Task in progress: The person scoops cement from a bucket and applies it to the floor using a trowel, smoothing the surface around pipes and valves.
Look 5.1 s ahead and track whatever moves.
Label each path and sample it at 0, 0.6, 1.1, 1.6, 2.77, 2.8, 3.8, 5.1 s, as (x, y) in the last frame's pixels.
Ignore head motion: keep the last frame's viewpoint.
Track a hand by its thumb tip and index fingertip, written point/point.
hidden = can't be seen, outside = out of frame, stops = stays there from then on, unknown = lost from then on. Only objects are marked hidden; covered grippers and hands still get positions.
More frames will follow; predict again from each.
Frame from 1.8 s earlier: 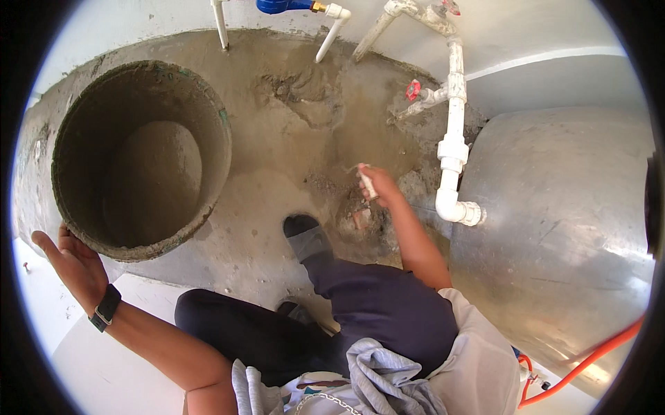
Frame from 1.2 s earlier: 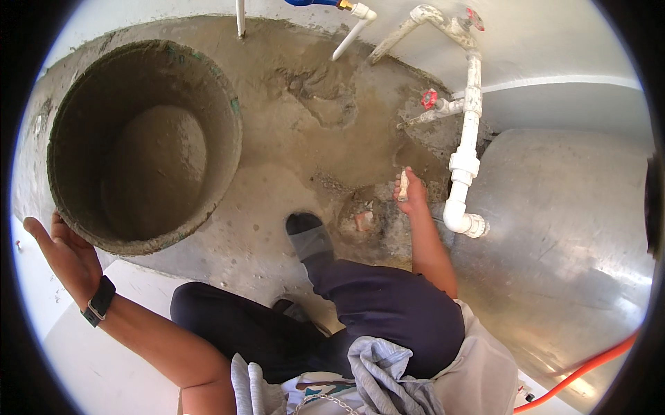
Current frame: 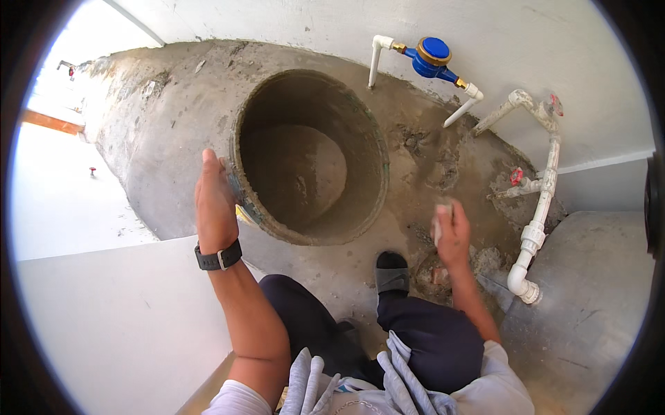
pointed trowel with pale handle: (441, 197) (269, 135) (270, 137) (272, 138) (300, 181) (301, 181) (420, 132) (444, 116)
left hand: (200, 155)/(236, 161) (215, 168)/(230, 161) (208, 168)/(221, 161) (210, 163)/(221, 156) (220, 157)/(233, 152) stops
right hand: (436, 208)/(437, 205) (277, 157)/(280, 155) (278, 197)/(275, 186) (286, 161)/(290, 160) (317, 197)/(330, 191) (319, 197)/(332, 191) (438, 140)/(443, 144) (451, 142)/(453, 155)

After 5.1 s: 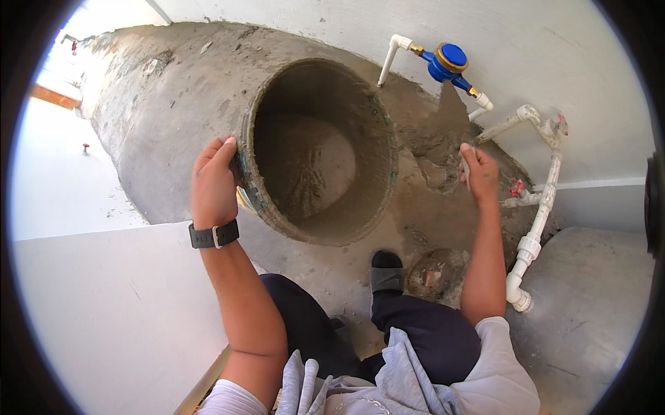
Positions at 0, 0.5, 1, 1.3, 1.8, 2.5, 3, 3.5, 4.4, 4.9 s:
cement-coated plastic bucket: (316, 153) (320, 155) (326, 153) (330, 150) (315, 143) (310, 144) (317, 147) (329, 153) (341, 150) (334, 144)
pointed trowel with pale handle: (453, 122) (306, 143) (322, 174) (330, 163) (433, 139) (429, 153) (460, 122) (323, 142) (337, 163) (427, 128)
left hand: (227, 141)/(242, 137) (235, 140)/(249, 138) (239, 137)/(252, 134) (247, 133)/(259, 131) (215, 129)/(234, 132) (211, 140)/(228, 133) (226, 142)/(241, 133) (246, 143)/(260, 137) (261, 134)/(277, 129) (249, 129)/(259, 123)
right hand: (458, 149)/(458, 162) (338, 174)/(339, 169) (340, 189)/(344, 178) (362, 176)/(368, 165) (456, 146)/(463, 157) (438, 168)/(445, 158) (466, 145)/(474, 153) (352, 165)/(352, 158) (371, 175)/(373, 162) (454, 135)/(457, 131)

